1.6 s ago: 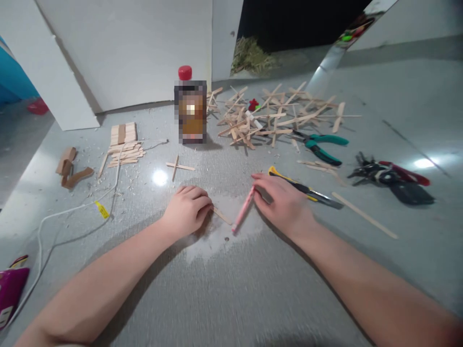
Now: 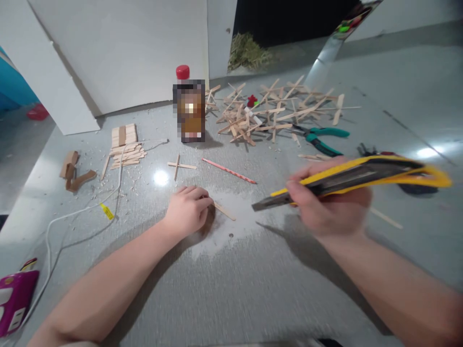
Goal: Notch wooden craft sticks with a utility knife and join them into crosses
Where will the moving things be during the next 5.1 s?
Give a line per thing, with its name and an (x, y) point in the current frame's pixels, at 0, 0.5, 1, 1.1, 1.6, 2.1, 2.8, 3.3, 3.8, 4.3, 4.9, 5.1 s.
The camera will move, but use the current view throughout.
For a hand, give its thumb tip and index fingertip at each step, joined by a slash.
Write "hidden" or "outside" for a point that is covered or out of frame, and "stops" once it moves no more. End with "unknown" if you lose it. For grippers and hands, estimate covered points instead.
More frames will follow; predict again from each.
yellow utility knife: hidden (300, 218) (302, 203) (302, 204) (290, 225) (291, 225) (297, 214) (295, 209) (289, 208) (285, 207) (279, 211) (274, 213)
wooden craft stick: (221, 209) (223, 209) (222, 207) (223, 207) (222, 206) (222, 207) (221, 207) (221, 200) (223, 200) (224, 203) stops
left hand: (201, 204)/(211, 205) (212, 206)/(216, 207) (213, 204)/(217, 204) (214, 204)/(217, 204) (214, 204)/(214, 209) (214, 204)/(214, 209) (214, 204)/(218, 202) (214, 205)/(218, 198) (217, 204)/(220, 201) (216, 209)/(219, 202) (219, 212)/(220, 206) (220, 213)/(220, 207)

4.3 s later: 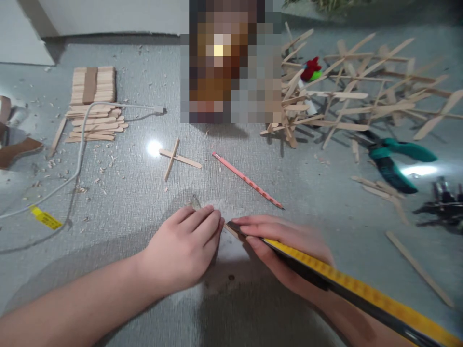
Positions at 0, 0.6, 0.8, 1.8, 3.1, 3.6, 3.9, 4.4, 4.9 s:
yellow utility knife: (344, 287) (329, 290) (320, 292) (317, 299) (315, 276) (310, 290) (304, 291) (322, 285) (317, 283)
left hand: (216, 237)/(221, 225) (218, 241)/(221, 229) (219, 243)/(221, 230) (223, 242)/(222, 227) (222, 234)/(224, 224) (225, 242)/(224, 227) (224, 247)/(223, 226) (221, 237)/(224, 229) (220, 236)/(223, 228)
right hand: (252, 236)/(240, 238) (248, 239)/(235, 241) (245, 245)/(233, 243) (250, 247)/(240, 247) (252, 239)/(238, 236) (244, 247)/(235, 249) (249, 249)/(240, 250) (258, 244)/(243, 239) (250, 240)/(240, 241)

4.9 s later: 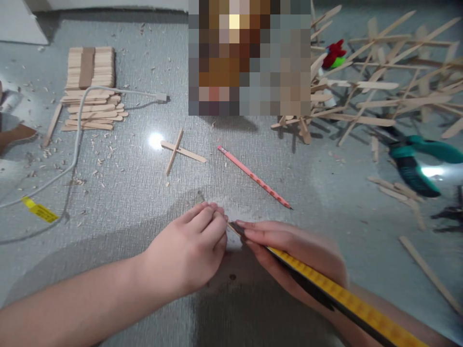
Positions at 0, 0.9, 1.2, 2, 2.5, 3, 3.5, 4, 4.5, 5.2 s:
yellow utility knife: (329, 292) (311, 306) (308, 300) (329, 286) (314, 291) (308, 300) (324, 292) (322, 297) (328, 325) (360, 316)
left hand: (223, 235)/(225, 227) (227, 243)/(224, 225) (222, 240)/(224, 225) (228, 238)/(226, 222) (225, 236)/(225, 226) (224, 241)/(226, 224) (224, 238)/(226, 224) (226, 238)/(225, 229) (224, 241)/(222, 227) (220, 217)/(222, 221)
right hand: (255, 241)/(244, 242) (250, 250)/(242, 255) (254, 253)/(248, 267) (258, 244)/(245, 238) (251, 247)/(239, 243) (254, 251)/(245, 259) (258, 248)/(244, 243) (250, 246)/(237, 247) (249, 251)/(242, 259) (253, 247)/(249, 248)

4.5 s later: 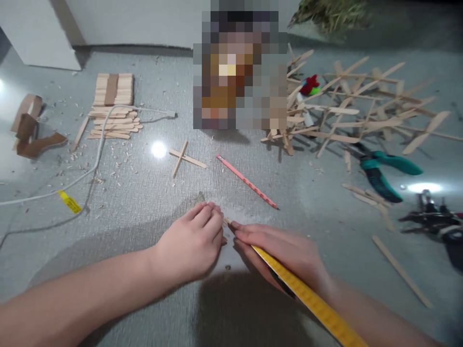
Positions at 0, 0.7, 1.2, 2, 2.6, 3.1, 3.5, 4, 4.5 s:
yellow utility knife: (300, 291) (324, 284) (323, 275) (304, 293) (301, 294) (332, 287) (334, 284) (382, 289) (385, 291)
wooden craft stick: (226, 222) (227, 222) (226, 221) (226, 220) (224, 220) (227, 221) (227, 220) (237, 201) (229, 227)
left hand: (222, 234)/(221, 223) (219, 213)/(221, 218) (219, 212)/(223, 219) (213, 212)/(221, 220) (216, 211)/(221, 220) (217, 210)/(222, 220) (219, 211)/(225, 216) (215, 217)/(233, 208) (230, 230)/(236, 216)
right hand: (242, 240)/(236, 245) (246, 238)/(242, 236) (245, 233)/(239, 232) (243, 241)/(230, 239) (243, 241)/(233, 241) (253, 237)/(246, 238) (250, 236)/(244, 236) (289, 226)/(291, 223) (284, 227)/(286, 226)

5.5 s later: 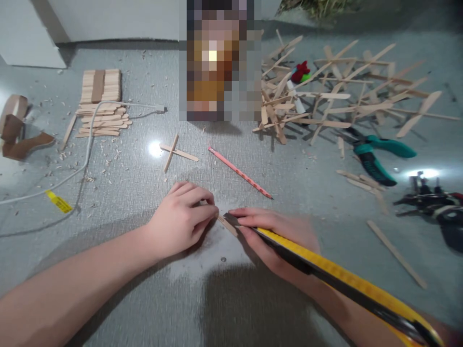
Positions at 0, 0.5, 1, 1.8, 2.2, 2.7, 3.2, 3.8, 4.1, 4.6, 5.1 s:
yellow utility knife: (333, 275) (325, 275) (295, 288) (309, 282) (317, 278) (309, 279) (321, 283) (337, 290) (341, 286) (357, 272) (340, 277)
left hand: (212, 211)/(219, 214) (216, 223)/(214, 218) (214, 225)/(210, 224) (212, 226)/(211, 223) (213, 225)/(211, 223) (212, 225)/(211, 223) (211, 224)/(210, 222) (212, 223)/(214, 217) (213, 222)/(214, 220) (212, 220)/(214, 222) (211, 218)/(217, 219)
right hand: (242, 226)/(238, 228) (240, 229)/(235, 230) (234, 237)/(230, 241) unknown

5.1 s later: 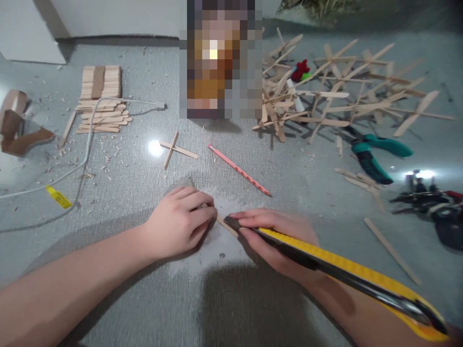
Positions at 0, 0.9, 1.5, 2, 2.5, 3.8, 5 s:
yellow utility knife: (336, 270) (336, 270) (314, 284) (292, 287) (301, 289) (332, 280) (333, 274)
wooden craft stick: (224, 224) (223, 223) (219, 220) (219, 221) (221, 217) (229, 216) (230, 224)
left hand: (210, 215)/(216, 215) (213, 215)/(216, 217) (212, 213)/(215, 218) (213, 212)/(213, 219) (212, 212)/(213, 214) (212, 220)/(215, 221) (209, 232)/(219, 232)
right hand: (242, 227)/(239, 230) (242, 227)/(239, 230) (239, 237)/(230, 237) (242, 245)/(223, 236) (237, 243)/(234, 239) (281, 268)/(252, 254) (290, 273)/(257, 261)

